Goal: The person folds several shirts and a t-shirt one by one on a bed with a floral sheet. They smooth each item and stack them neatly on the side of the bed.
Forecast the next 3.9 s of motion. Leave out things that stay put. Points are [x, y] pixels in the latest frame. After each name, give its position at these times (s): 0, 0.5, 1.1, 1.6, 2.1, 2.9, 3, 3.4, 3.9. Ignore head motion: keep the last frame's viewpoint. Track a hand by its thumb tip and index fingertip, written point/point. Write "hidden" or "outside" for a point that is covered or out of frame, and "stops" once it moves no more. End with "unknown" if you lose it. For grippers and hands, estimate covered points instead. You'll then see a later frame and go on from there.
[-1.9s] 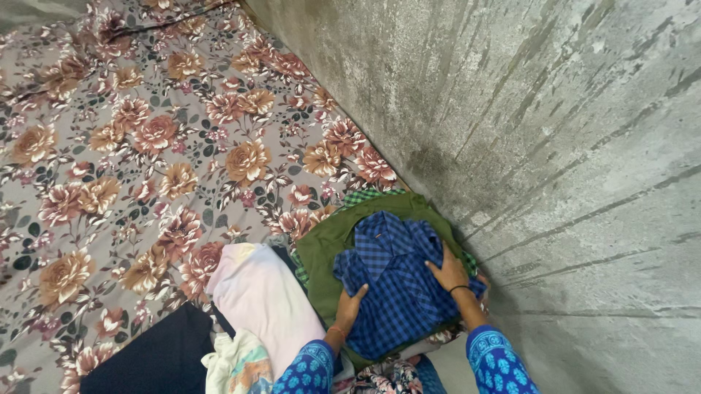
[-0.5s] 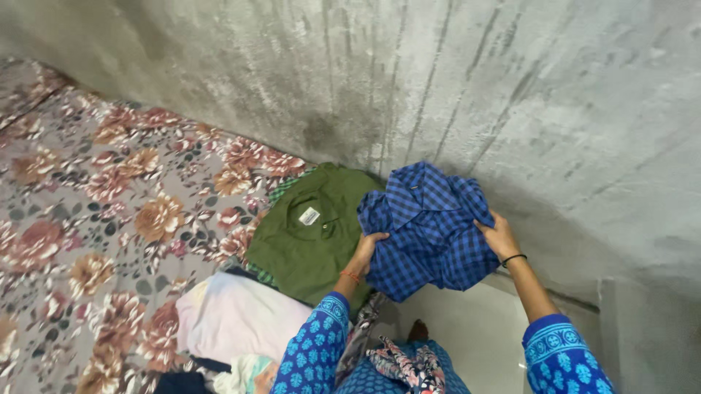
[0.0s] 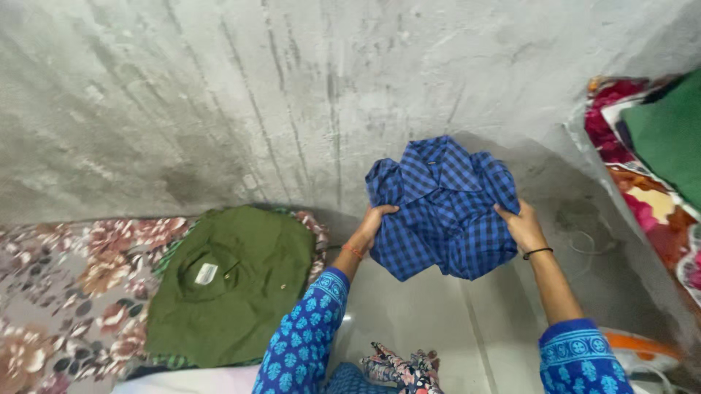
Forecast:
blue checked shirt: [442, 210] [643, 177] outside outside outside outside stops
left hand: [394, 209]/[396, 199] [566, 148]/[570, 137] outside outside outside outside outside outside outside
right hand: [495, 207]/[496, 200] outside outside outside outside outside outside outside outside

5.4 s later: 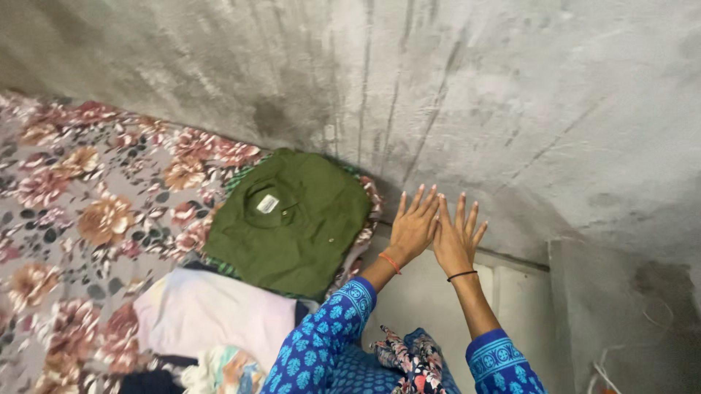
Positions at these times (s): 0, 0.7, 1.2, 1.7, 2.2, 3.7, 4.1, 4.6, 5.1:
olive green shirt: [290, 222] [290, 222] [297, 222] [287, 221] [291, 235] [292, 229] [295, 232] [319, 226] [396, 215]
left hand: [437, 220]/[440, 196] [309, 263]/[295, 249] [259, 263]/[253, 258] [245, 284]/[240, 282] [232, 286]/[251, 272] [259, 256]/[257, 258] [268, 252]/[264, 243] [282, 232]/[283, 221] [352, 200]/[356, 188]
right hand: [437, 222]/[443, 198] [335, 288]/[320, 265] [323, 260]/[322, 249] [324, 248]/[326, 244] [332, 281]/[325, 275] [312, 207]/[314, 190] [316, 201]/[313, 186] [355, 196]/[354, 187] [446, 203]/[446, 194]

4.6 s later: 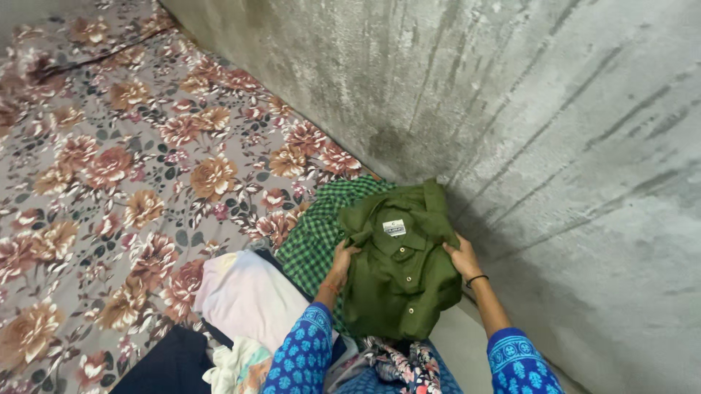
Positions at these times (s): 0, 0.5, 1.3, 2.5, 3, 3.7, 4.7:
olive green shirt: [401, 260] [481, 282] outside outside outside outside outside
left hand: [359, 248]/[363, 237] [439, 246]/[447, 236] [689, 346]/outside outside outside outside outside
right hand: [442, 243]/[443, 232] [542, 292]/[543, 282] outside unknown

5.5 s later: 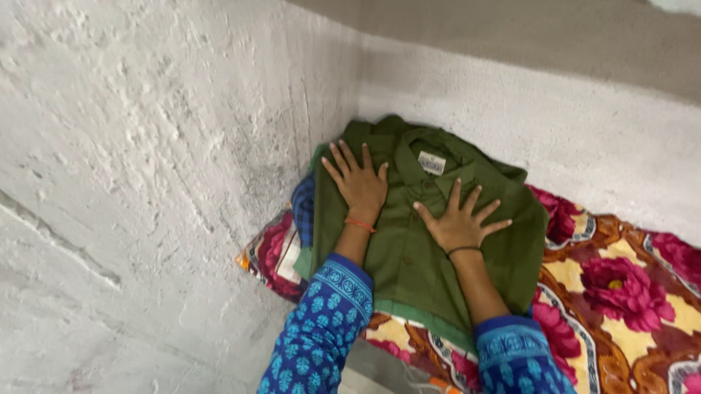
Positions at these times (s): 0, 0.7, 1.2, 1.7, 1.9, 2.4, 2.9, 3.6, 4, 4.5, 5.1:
left hand: [386, 164]/[363, 143] [378, 199]/[360, 174] [408, 273]/[375, 236] [352, 266]/[306, 249] [329, 278]/[287, 263] outside outside outside outside outside outside
right hand: [417, 206]/[461, 182] [437, 279]/[480, 246] [454, 301]/[474, 270] [436, 340]/[460, 299] [421, 362]/[457, 319] outside outside outside outside outside outside

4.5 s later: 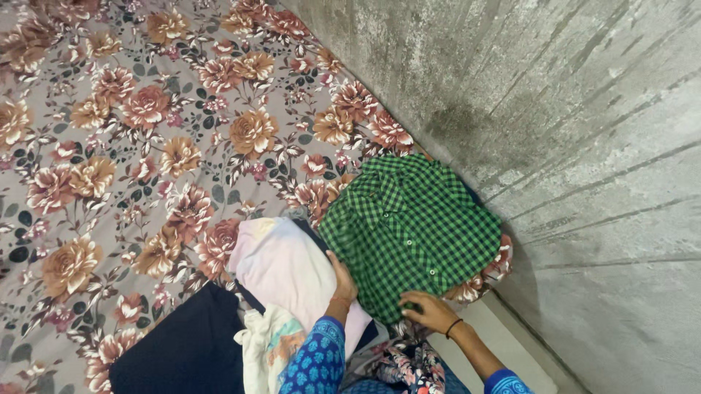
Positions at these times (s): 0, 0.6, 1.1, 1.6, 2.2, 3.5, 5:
green checked shirt: [409, 233] [394, 236] [395, 233] [392, 231] [393, 233] [401, 237] outside
left hand: [328, 249]/[356, 241] [352, 251]/[353, 249] [353, 249]/[354, 250] [351, 247]/[354, 252] [349, 248]/[349, 250] [374, 240]/[371, 230] outside
right hand: [405, 310]/[404, 302] [440, 215]/[454, 196] [439, 225]/[432, 203] [439, 219]/[433, 196] [430, 209]/[449, 183] [439, 222]/[438, 208] outside

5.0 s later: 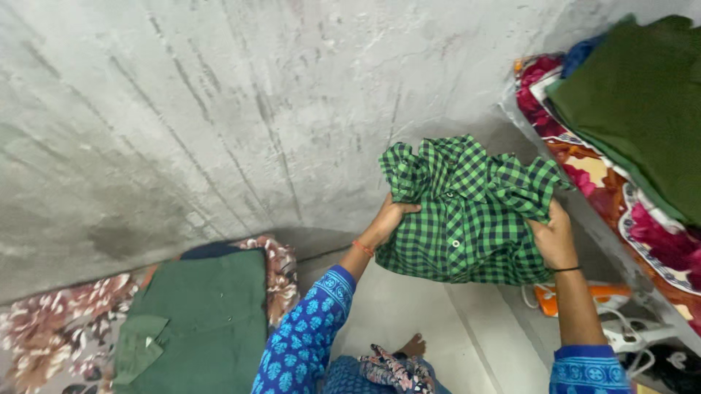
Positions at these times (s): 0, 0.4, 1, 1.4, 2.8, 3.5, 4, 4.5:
green checked shirt: [466, 213] [558, 207] outside [698, 131] [699, 117] stops
left hand: [418, 207]/[420, 190] [497, 186]/[501, 168] [680, 23]/[635, 2] [588, 91]/[564, 79] [687, 91]/[678, 63] [646, 92]/[645, 61] [669, 142]/[665, 111] [631, 143]/[633, 128]
right hand: [524, 214]/[526, 194] [637, 218]/[646, 191] outside outside outside outside [656, 154]/[698, 146] [648, 161]/[685, 151]

